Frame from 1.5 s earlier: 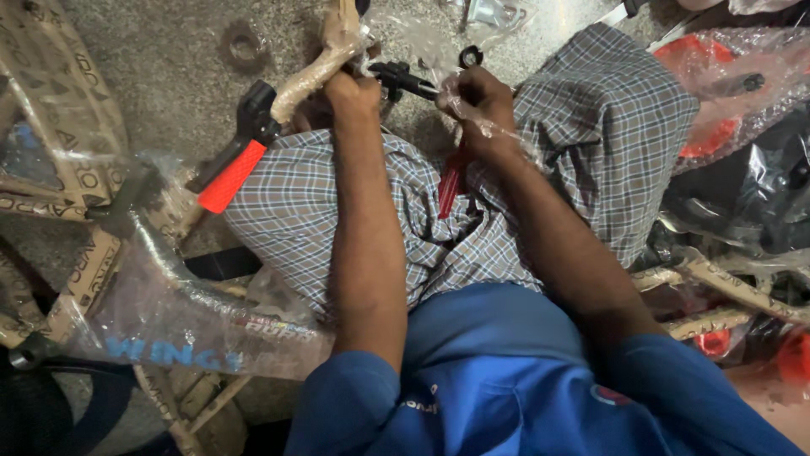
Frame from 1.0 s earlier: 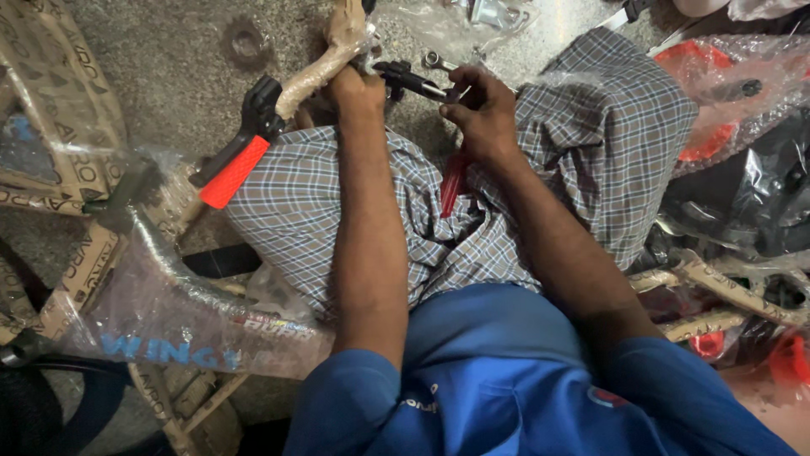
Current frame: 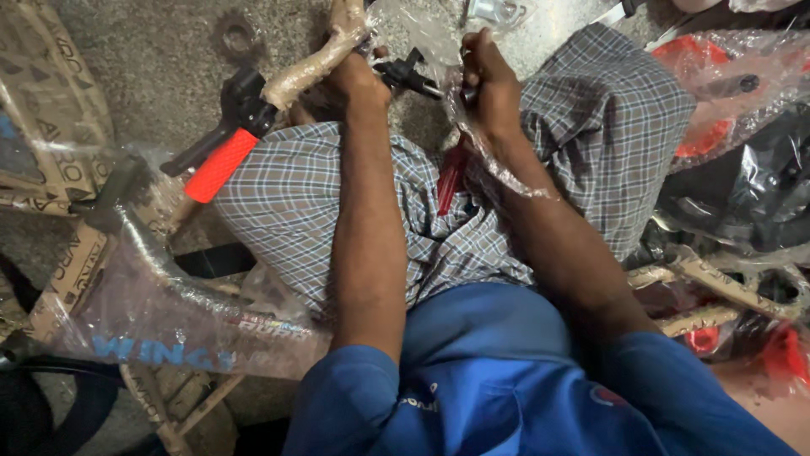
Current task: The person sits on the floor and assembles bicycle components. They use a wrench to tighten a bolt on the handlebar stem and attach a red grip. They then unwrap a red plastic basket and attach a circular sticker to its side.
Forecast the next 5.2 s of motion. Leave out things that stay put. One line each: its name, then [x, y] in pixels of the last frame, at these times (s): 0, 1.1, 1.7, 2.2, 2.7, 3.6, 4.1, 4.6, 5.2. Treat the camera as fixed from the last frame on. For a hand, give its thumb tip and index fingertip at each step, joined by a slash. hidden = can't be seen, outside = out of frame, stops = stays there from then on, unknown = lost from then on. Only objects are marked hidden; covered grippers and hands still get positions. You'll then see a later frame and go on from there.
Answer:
bicycle handlebar with red grips and black stem: [351, 32] [349, 28] [349, 32] [345, 36] [347, 31] [346, 12] outside stops
long silver wrench: [471, 70] [471, 70] [471, 70] [471, 70] [471, 70] [494, 48] [472, 47] [436, 46] hidden
left hand: [336, 26]/[346, 24] [335, 23]/[348, 25] [339, 34]/[351, 32] [340, 39]/[352, 36] [336, 38]/[348, 34] [339, 31]/[354, 13] [341, 25]/[344, 6] [347, 31]/[350, 7] [347, 27]/[364, 16]
right hand: [490, 33]/[464, 48] [431, 92]/[440, 81] [425, 81]/[418, 76] [410, 63]/[396, 41] [406, 40]/[402, 33] [516, 67]/[517, 57] [460, 83]/[462, 39] [455, 78]/[449, 48] [441, 65]/[438, 44]

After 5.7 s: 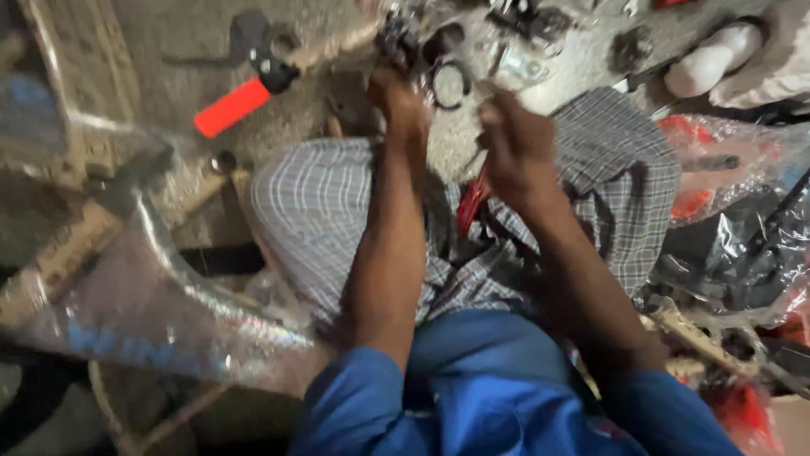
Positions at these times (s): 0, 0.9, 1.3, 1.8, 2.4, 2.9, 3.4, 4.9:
bicycle handlebar with red grips and black stem: [396, 33] [394, 33] [396, 33] [389, 25] [399, 38] [403, 40] [405, 41] [414, 39]
long silver wrench: hidden [555, 66] [476, 58] [545, 32] [470, 21] [494, 30] [468, 62] [455, 87]
left hand: [385, 55]/[401, 48] [397, 54]/[406, 58] [392, 43]/[405, 39] [383, 46]/[387, 36] [396, 63]/[402, 54] [398, 65]/[411, 53] [397, 62]/[411, 49] [401, 57]/[416, 48]
right hand: [486, 103]/[482, 82] [525, 72]/[537, 34] [500, 98]/[505, 63] [547, 79]/[565, 40] [490, 63]/[482, 35] [518, 68]/[511, 31] [513, 111]/[495, 89] [476, 118]/[474, 84]

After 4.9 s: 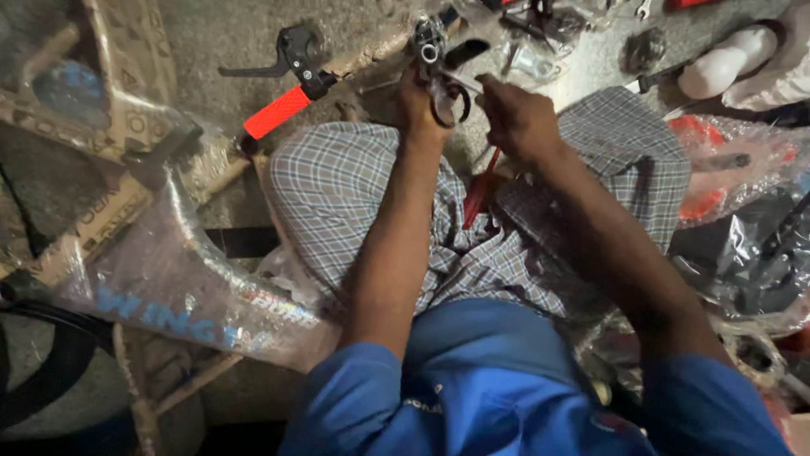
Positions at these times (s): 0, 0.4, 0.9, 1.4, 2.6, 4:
bicycle handlebar with red grips and black stem: [428, 41] [424, 54] [433, 37] [455, 31] [462, 61] [472, 60]
long silver wrench: [466, 84] [491, 87] [570, 62] [584, 87] stops
left hand: [415, 57]/[430, 50] [411, 57]/[427, 52] [420, 56]/[431, 52] [435, 54]/[442, 46] [476, 100]/[465, 75] [450, 105]/[455, 90]
right hand: [485, 115]/[484, 82] [491, 105]/[494, 80] [558, 84]/[556, 76] [521, 101]/[505, 112] [478, 106]/[475, 94] [481, 110]/[475, 109]

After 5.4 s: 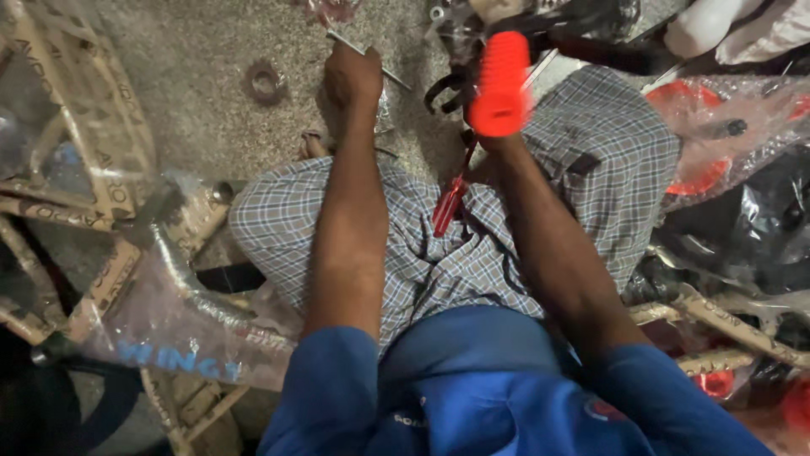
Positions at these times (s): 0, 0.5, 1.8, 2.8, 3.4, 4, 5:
bicycle handlebar with red grips and black stem: [487, 57] [546, 6] [563, 29] stops
long silver stem bolt: [368, 60] [364, 53] [365, 69] [378, 63] [411, 65] [592, 28] hidden
small metal washer: [437, 14] [437, 14] hidden [439, 92] [443, 88] hidden hidden
left hand: [372, 46]/[356, 51] [418, 39]/[421, 40] [380, 73]/[369, 79] [397, 65]/[396, 62] [444, 79]/[439, 77] [459, 119]/[458, 105] [455, 115]/[455, 99]
right hand: [482, 63]/[465, 80] [542, 50]/[505, 58] [431, 47]/[429, 16] [449, 81]/[440, 76] [444, 100]/[452, 67] [597, 23]/[609, 13] [583, 15]/[587, 23]

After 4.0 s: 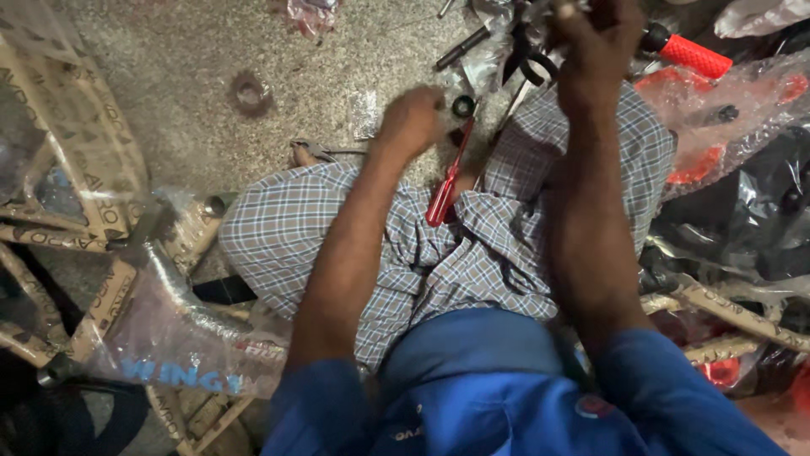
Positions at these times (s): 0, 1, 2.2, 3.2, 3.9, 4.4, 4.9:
bicycle handlebar with red grips and black stem: [538, 18] [538, 18] [538, 18] [541, 23] [497, 6] [386, 158] [418, 128]
black wedge nut: hidden hidden [436, 99] [413, 88] [351, 110] [257, 143] [327, 84]
left hand: [441, 115]/[439, 101] [437, 111]/[435, 95] [435, 105]/[438, 96] [422, 90]/[421, 79] [279, 75]/[292, 43] [246, 124]/[288, 101] [321, 71]/[337, 47]
right hand: [565, 6]/outside [557, 1]/[561, 9] [576, 1]/outside [542, 18]/outside outside [421, 137]/[430, 148] [445, 143]/[450, 130]

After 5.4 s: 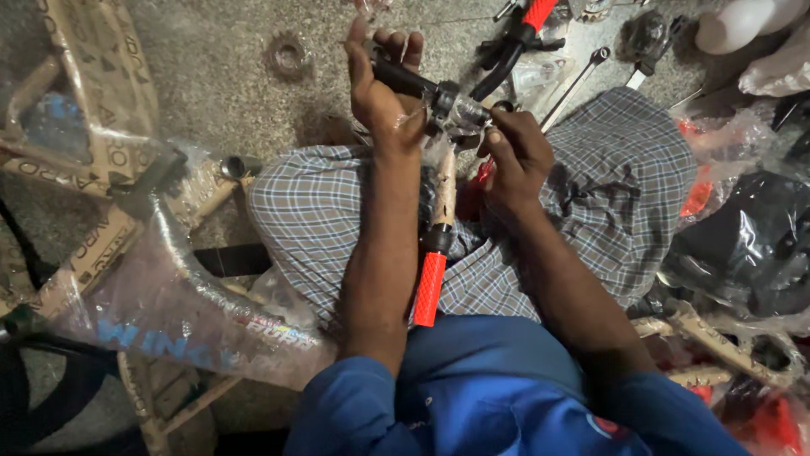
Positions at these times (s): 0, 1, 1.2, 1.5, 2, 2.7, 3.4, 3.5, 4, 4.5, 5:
bicycle handlebar with red grips and black stem: [453, 117] [462, 120] [463, 116] [463, 119] [464, 120] [466, 119] [472, 121] [475, 121] [474, 133] [467, 138] [459, 137]
left hand: [348, 51]/[362, 24] [359, 59]/[362, 45] [358, 58]/[364, 42] [354, 60]/[363, 41] [360, 60]/[368, 44] [365, 58]/[375, 42] [374, 61]/[390, 38] [374, 59]/[392, 38] [373, 59]/[401, 41] [371, 78]/[402, 71] [367, 80]/[393, 71]
right hand: [495, 135]/[492, 117] [514, 117]/[500, 134] [504, 122]/[508, 102] [521, 116]/[530, 78] [516, 117]/[520, 82] [509, 132]/[512, 102] [522, 117]/[506, 115] [515, 122]/[515, 111] [520, 133]/[517, 104] [501, 154]/[512, 129] [504, 136]/[502, 125]

